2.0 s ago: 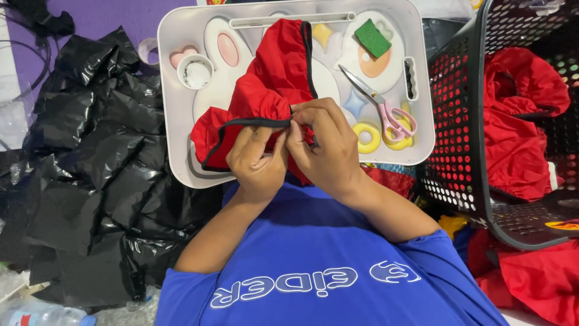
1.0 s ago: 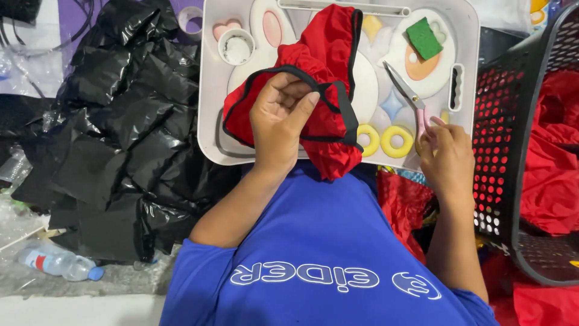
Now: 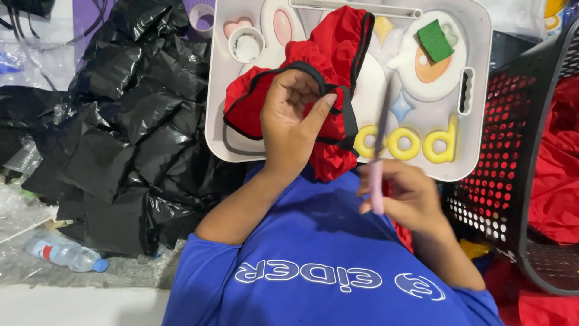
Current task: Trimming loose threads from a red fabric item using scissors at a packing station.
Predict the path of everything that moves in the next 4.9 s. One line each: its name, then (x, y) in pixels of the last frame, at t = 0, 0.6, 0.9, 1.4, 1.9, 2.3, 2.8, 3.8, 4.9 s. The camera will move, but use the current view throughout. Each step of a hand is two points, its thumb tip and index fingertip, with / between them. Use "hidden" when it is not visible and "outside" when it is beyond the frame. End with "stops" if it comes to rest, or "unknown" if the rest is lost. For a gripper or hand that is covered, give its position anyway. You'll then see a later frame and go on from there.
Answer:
pink-handled scissors: (377, 154) (353, 114) (364, 122) (366, 122) (371, 120) (384, 126) (383, 130) (380, 125) (373, 126)
left hand: (335, 94)/(315, 72) (328, 93)/(314, 61) (325, 92)/(310, 61) (323, 96)/(309, 64) (324, 95)/(307, 62) (323, 92)/(308, 56) (330, 93)/(310, 65) (317, 93)/(310, 78) (319, 94)/(309, 80)
right hand: (361, 205)/(366, 171) (337, 157)/(353, 138) (366, 164)/(377, 144) (378, 160)/(380, 144) (389, 152)/(385, 139) (383, 161)/(390, 150) (394, 166)/(397, 150) (402, 151)/(398, 143) (392, 155)/(390, 143)

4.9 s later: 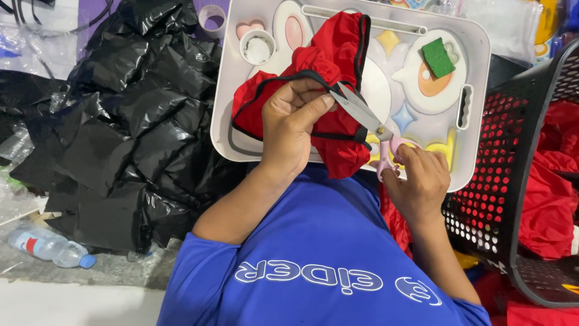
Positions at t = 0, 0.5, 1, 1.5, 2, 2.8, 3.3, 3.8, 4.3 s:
red fabric item with black trim: (322, 77) (323, 77) (326, 74) (327, 75) (330, 86) (326, 92) stops
pink-handled scissors: (381, 131) (416, 132) (418, 129) (423, 121) (427, 116) stops
left hand: (333, 97)/(323, 83) (333, 92)/(323, 76) (330, 85)/(323, 63) (329, 88)/(331, 74) (337, 103)/(335, 106) (311, 106)/(318, 108) (327, 110)/(331, 110) (323, 108)/(331, 115) (319, 109)/(325, 117)
right hand: (395, 161)/(395, 149) (407, 154)/(416, 154) (424, 159)/(435, 149) (422, 157)/(436, 146) (370, 121)/(381, 120) (384, 129)/(395, 126) (361, 128)/(366, 118) (364, 123)/(363, 129) (369, 122)/(368, 129)

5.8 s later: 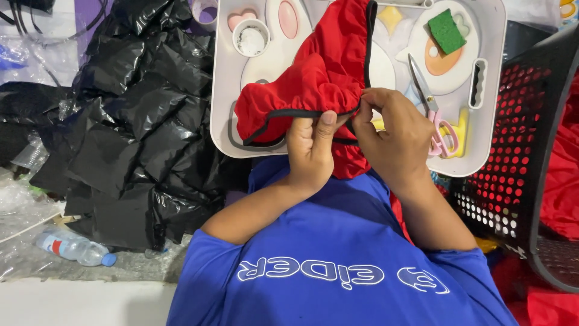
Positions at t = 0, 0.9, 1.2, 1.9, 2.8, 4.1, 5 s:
red fabric item with black trim: (321, 83) (320, 81) (320, 79) (320, 78) (328, 73) (334, 79) (330, 80)
pink-handled scissors: (430, 101) (430, 101) (430, 101) (430, 101) (430, 101) (426, 108) (390, 141)
left hand: (331, 115)/(336, 95) (318, 107)/(325, 95) (313, 100)/(319, 82) (334, 99)/(326, 80) (362, 105)/(365, 81) (354, 100)/(353, 86) (344, 94)/(350, 89)
right hand: (369, 96)/(366, 96) (361, 94)/(364, 88) (375, 87)/(370, 93) (357, 82)/(356, 83) (378, 90)/(379, 89) (428, 150)/(438, 141) (388, 186)/(400, 159)

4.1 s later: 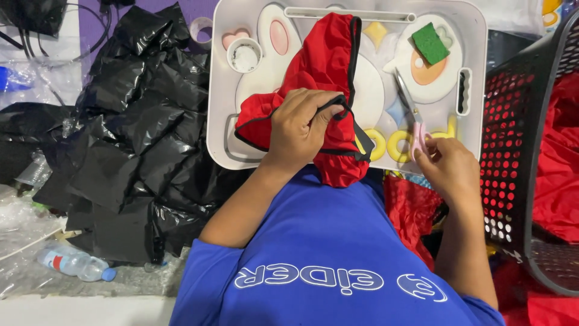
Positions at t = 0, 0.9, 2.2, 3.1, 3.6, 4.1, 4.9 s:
pink-handled scissors: (415, 113) (381, 146) (403, 139) (400, 137) (398, 136) (405, 135) (381, 144)
left hand: (341, 107)/(340, 94) (331, 102)/(337, 97) (331, 103)/(332, 106) (330, 107)/(325, 103) (332, 110)/(328, 104) (331, 110)/(330, 102) (333, 114)/(343, 106)
right hand: (419, 154)/(429, 145) (382, 190)/(392, 163) (398, 172)/(412, 157) (408, 159)/(424, 152) (406, 158)/(422, 152) (397, 176)/(413, 153) (398, 178)/(395, 163)

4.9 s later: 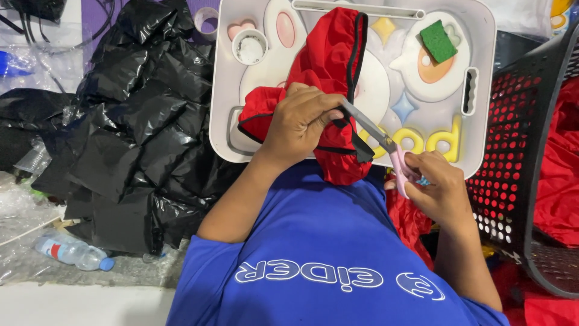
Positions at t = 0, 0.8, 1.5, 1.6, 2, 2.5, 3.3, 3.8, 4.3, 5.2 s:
pink-handled scissors: (387, 143) (421, 102) (408, 96) stops
left hand: (342, 111)/(352, 102) (350, 92)/(346, 78) (324, 97)/(332, 94) (317, 94)/(322, 91) (271, 85)/(276, 96) (230, 98)/(226, 91) (191, 80)/(181, 79) (276, 144)/(276, 129) (294, 90)/(312, 97) (298, 114)/(325, 115)
right hand: (403, 177)/(400, 163) (431, 132)/(441, 134) (370, 118)/(376, 112) (370, 128)/(378, 116) (417, 110)/(414, 104) (418, 128)/(412, 117) (409, 82)/(408, 77) (395, 90)/(401, 86) (385, 98)/(386, 93) (362, 116)/(355, 112)

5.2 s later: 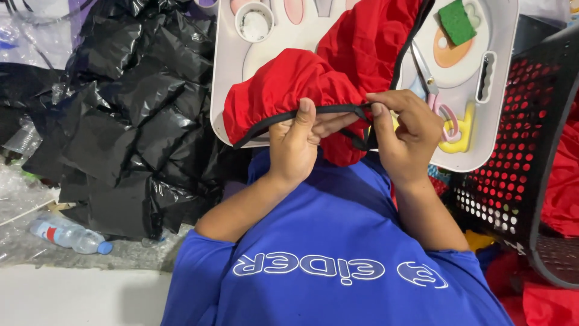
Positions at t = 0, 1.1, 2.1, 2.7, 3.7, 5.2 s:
red fabric item with black trim: (333, 80) (335, 86) (355, 94) (355, 79) (350, 88) (366, 77)
left hand: (307, 98)/(336, 101) (284, 112)/(300, 105) (273, 108)/(278, 112) (321, 117)/(327, 103) (259, 103)/(254, 122) (315, 105)/(316, 115)
right hand: (375, 102)/(368, 97) (387, 110)/(384, 119) (419, 101)/(419, 98) (355, 114)/(369, 90) (413, 116)/(430, 132) (443, 116)/(443, 129)

